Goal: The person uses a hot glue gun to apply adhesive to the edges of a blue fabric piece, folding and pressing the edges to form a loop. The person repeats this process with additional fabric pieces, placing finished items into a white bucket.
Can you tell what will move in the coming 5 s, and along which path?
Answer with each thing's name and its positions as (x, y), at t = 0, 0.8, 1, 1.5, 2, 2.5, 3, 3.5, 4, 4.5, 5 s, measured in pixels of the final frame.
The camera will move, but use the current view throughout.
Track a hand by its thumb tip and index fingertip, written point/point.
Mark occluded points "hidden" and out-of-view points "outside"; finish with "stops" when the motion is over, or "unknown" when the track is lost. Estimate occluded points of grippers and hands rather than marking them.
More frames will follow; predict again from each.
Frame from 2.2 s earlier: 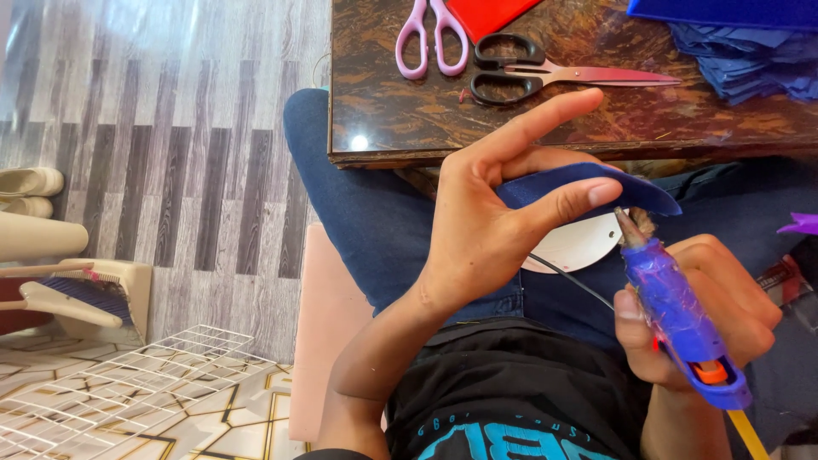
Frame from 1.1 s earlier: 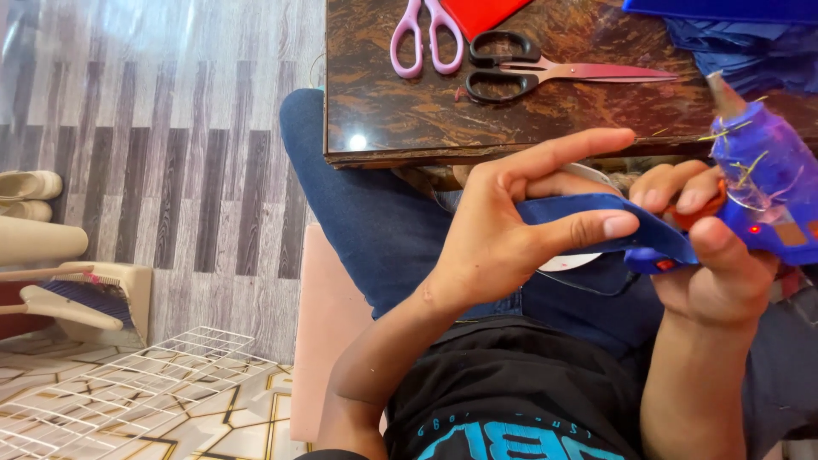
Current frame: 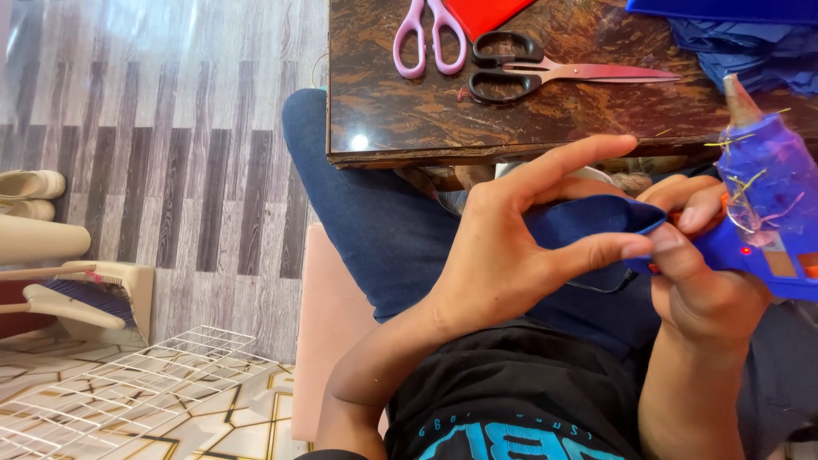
blue hot glue gun: (769, 198) (770, 223) (767, 226) (748, 202) (769, 251) (651, 305) (650, 304) (651, 292) (800, 234) (790, 252) (790, 253)
blue fabric piece: (598, 218) (594, 220) (595, 221) (596, 201) (597, 185) (615, 174) (622, 174) (636, 167) (652, 215) (646, 212) (666, 215)
left hand: (643, 252)/(631, 140) (621, 229)/(616, 121) (615, 231)/(618, 128) (609, 200)/(598, 123) (573, 169)/(548, 90) (598, 151)/(574, 47) (605, 160)/(581, 52) (609, 162)/(585, 51) (616, 195)/(631, 112) (596, 254)/(621, 219) (600, 257)/(634, 227)
right hand: (656, 225)/(695, 225) (628, 229)/(696, 236) (624, 228)/(693, 239) (644, 224)/(676, 218) (713, 229)/(750, 141) (606, 275)/(617, 299) (616, 269)/(620, 299) (611, 262)/(626, 285) (689, 224)/(742, 210) (691, 224)/(746, 215) (694, 225)/(747, 215)

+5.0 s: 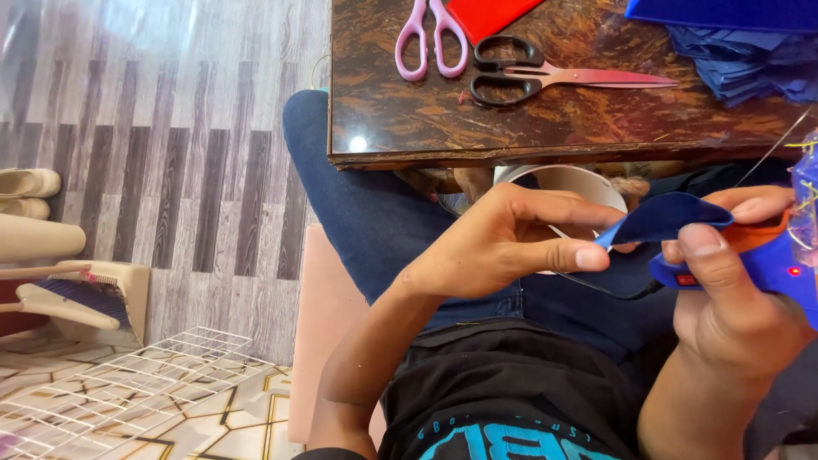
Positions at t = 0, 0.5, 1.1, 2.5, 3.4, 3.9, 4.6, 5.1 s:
blue hot glue gun: (786, 256) (789, 257) (787, 253) (793, 229) (796, 213) (774, 205) (653, 318) (648, 312)
blue fabric piece: (665, 217) (651, 220) (658, 220) (665, 213) (671, 210) (644, 218) (622, 177) (623, 181)
left hand: (601, 258)/(633, 229) (567, 195)/(605, 251) (608, 258)/(627, 231) (552, 187)/(542, 229) (630, 232)/(637, 216) (616, 231)/(620, 207) (596, 198)/(597, 186) (600, 205)/(602, 190)
right hand: (692, 228)/(744, 218) (698, 231)/(746, 219) (690, 234)/(735, 224) (710, 220)/(746, 209) (693, 222)/(734, 210) (668, 222)/(701, 210) (618, 283)/(628, 295) (629, 271)/(630, 296)

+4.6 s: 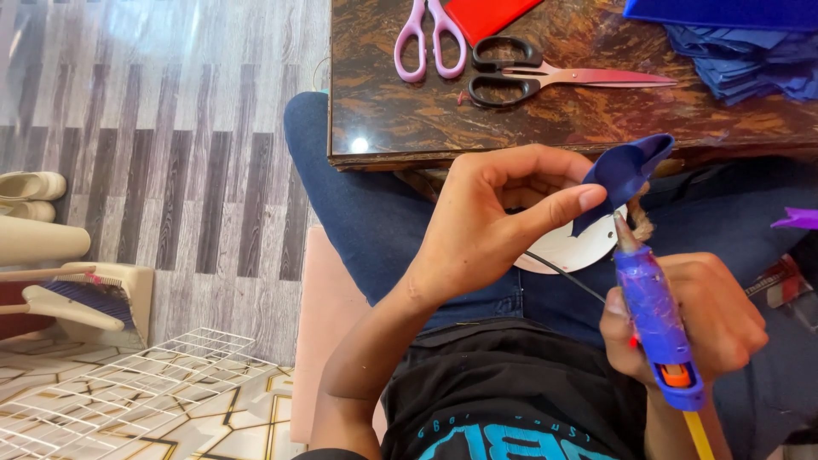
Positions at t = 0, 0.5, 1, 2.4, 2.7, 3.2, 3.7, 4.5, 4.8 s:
blue hot glue gun: (654, 317) (649, 311) (732, 290) (787, 240) (791, 245) (794, 236) (758, 207) (795, 221) (761, 257)
blue fabric piece: (622, 175) (623, 179) (646, 173) (727, 184) (724, 185) (684, 182) (640, 174) (610, 200) (543, 200)
left hand: (596, 196)/(598, 184) (600, 203)/(602, 188) (617, 201)/(615, 185) (661, 225)/(666, 215) (664, 230)/(664, 214) (640, 203)/(644, 195) (614, 210)/(616, 211) (579, 225)/(584, 230) (520, 219)/(528, 234)
right hand: (619, 282)/(630, 293) (630, 270)/(631, 295) (627, 245)/(687, 268) (696, 234)/(751, 218) (695, 219)/(764, 221) (671, 218)/(737, 217) (669, 216)/(690, 212) (698, 221)/(729, 218) (816, 220)/(793, 238)

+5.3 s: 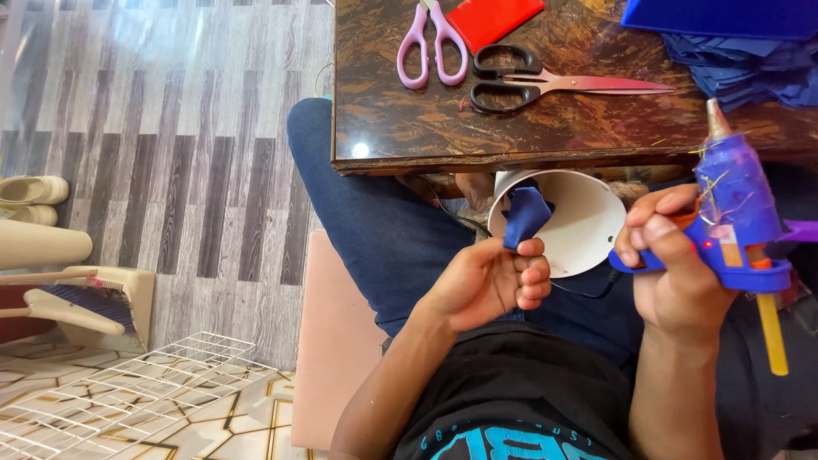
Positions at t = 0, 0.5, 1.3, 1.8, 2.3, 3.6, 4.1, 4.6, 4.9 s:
blue hot glue gun: (734, 215) (747, 218) (709, 216) (707, 221) (721, 219) (729, 235) (750, 243) (766, 252) (771, 257)
blue fabric piece: (527, 215) (537, 222) (563, 224) (564, 231) stops
left hand: (523, 245)/(521, 255) (535, 246)/(529, 263) (530, 231)/(542, 245) (528, 239)/(535, 245) (529, 242)/(535, 249) stops
right hand: (654, 220)/(666, 212) (653, 230)/(679, 218) (638, 236)/(657, 229) (634, 240)/(654, 238) (622, 234)/(668, 238) (648, 274)/(671, 262) (659, 280)/(683, 266) (649, 280)/(696, 269) (649, 287)/(701, 275)

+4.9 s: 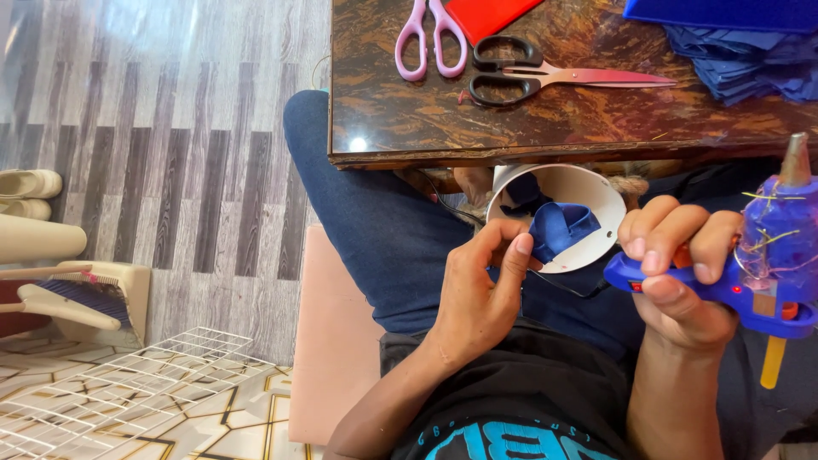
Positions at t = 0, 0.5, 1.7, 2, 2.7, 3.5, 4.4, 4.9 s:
blue hot glue gun: (776, 253) (692, 218) (689, 232) (676, 213) (783, 282) (813, 275) outside outside
blue fabric piece: (562, 229) (569, 229) (562, 230) (569, 212) (536, 198) hidden hidden hidden
left hand: (528, 237)/(535, 248) (531, 238)/(538, 244) (560, 241)/(559, 226) (557, 232)/(555, 210) (527, 209)/(515, 190) (712, 91)/(691, 137) outside outside
right hand: (652, 284)/(704, 271) (607, 243)/(639, 237) (589, 232)/(635, 253) (587, 220)/(623, 232) (724, 253)/(729, 254) (790, 226)/(816, 233) (798, 239)/outside (769, 230)/(799, 230)

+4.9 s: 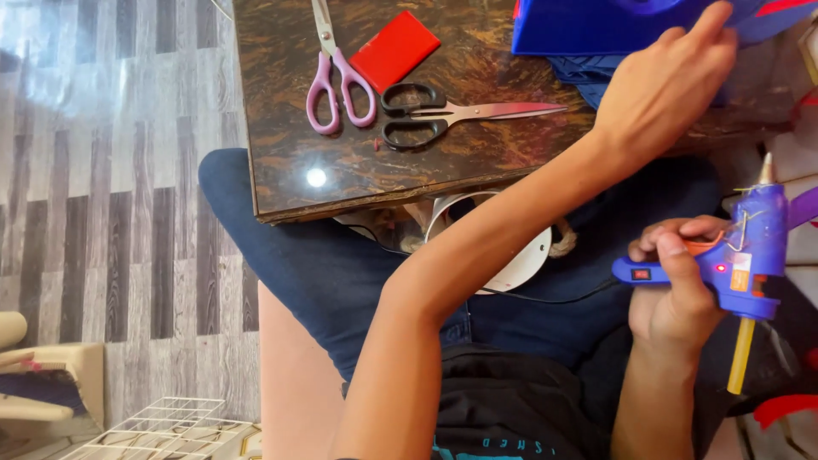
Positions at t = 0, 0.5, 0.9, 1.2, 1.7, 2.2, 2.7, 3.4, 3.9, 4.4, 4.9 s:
blue hot glue gun: (751, 253) (723, 225) (665, 226) (659, 289) (663, 285) (564, 320) (551, 319) (545, 317) (584, 259) (608, 221) (620, 222)
blue fabric piece: (760, 19) (618, 202) (548, 238) (508, 228) (538, 249) (522, 209) (522, 215) (516, 219) (502, 237) (481, 255) (477, 259)
left hand: (714, 69)/(720, 59) (586, 217)/(603, 191) (532, 248)/(540, 222) (497, 218)/(501, 213) (516, 242)/(520, 240) (495, 204)/(496, 196) (492, 211)/(497, 202) (494, 214)/(498, 206) (480, 229)/(485, 220) (482, 244)/(487, 242) (492, 255)/(502, 246)
right hand: (671, 240)/(696, 236) (649, 207)/(675, 206) (579, 236)/(619, 216) (590, 272)/(609, 251) (580, 262)/(617, 241) (517, 309)/(529, 312) (518, 303)/(527, 303) (515, 299)/(531, 306) (545, 258)/(536, 258) (547, 269)/(564, 246) (541, 257)/(568, 240)

